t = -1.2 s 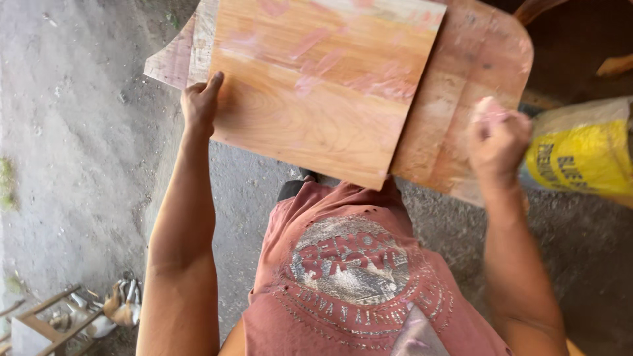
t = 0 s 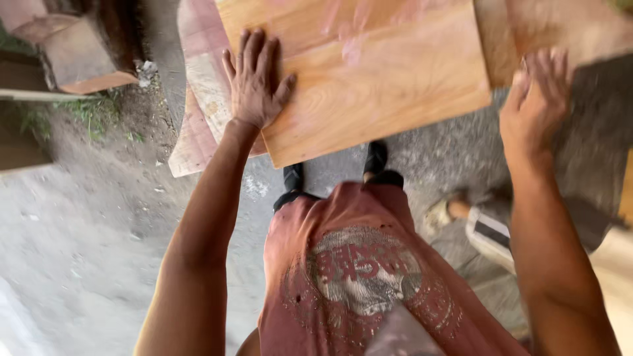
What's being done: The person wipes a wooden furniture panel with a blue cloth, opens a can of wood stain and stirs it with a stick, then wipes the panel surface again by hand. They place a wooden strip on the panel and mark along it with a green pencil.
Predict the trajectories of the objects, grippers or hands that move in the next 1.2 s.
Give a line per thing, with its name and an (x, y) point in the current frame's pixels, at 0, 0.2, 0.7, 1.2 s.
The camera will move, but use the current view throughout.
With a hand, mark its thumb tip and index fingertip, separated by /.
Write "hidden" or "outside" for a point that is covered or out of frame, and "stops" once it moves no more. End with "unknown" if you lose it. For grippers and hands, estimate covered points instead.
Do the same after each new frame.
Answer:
rectangular wooden panel: (351, 54) (357, 67) (349, 69) (342, 57)
small piece of sandpaper: (534, 65) (526, 69) (508, 77) (491, 84)
left hand: (289, 74)/(268, 38) (291, 77)/(275, 44) stops
right hand: (489, 86)/(494, 73) (346, 150)/(345, 133) (362, 142)/(362, 124) (451, 98)/(465, 79)

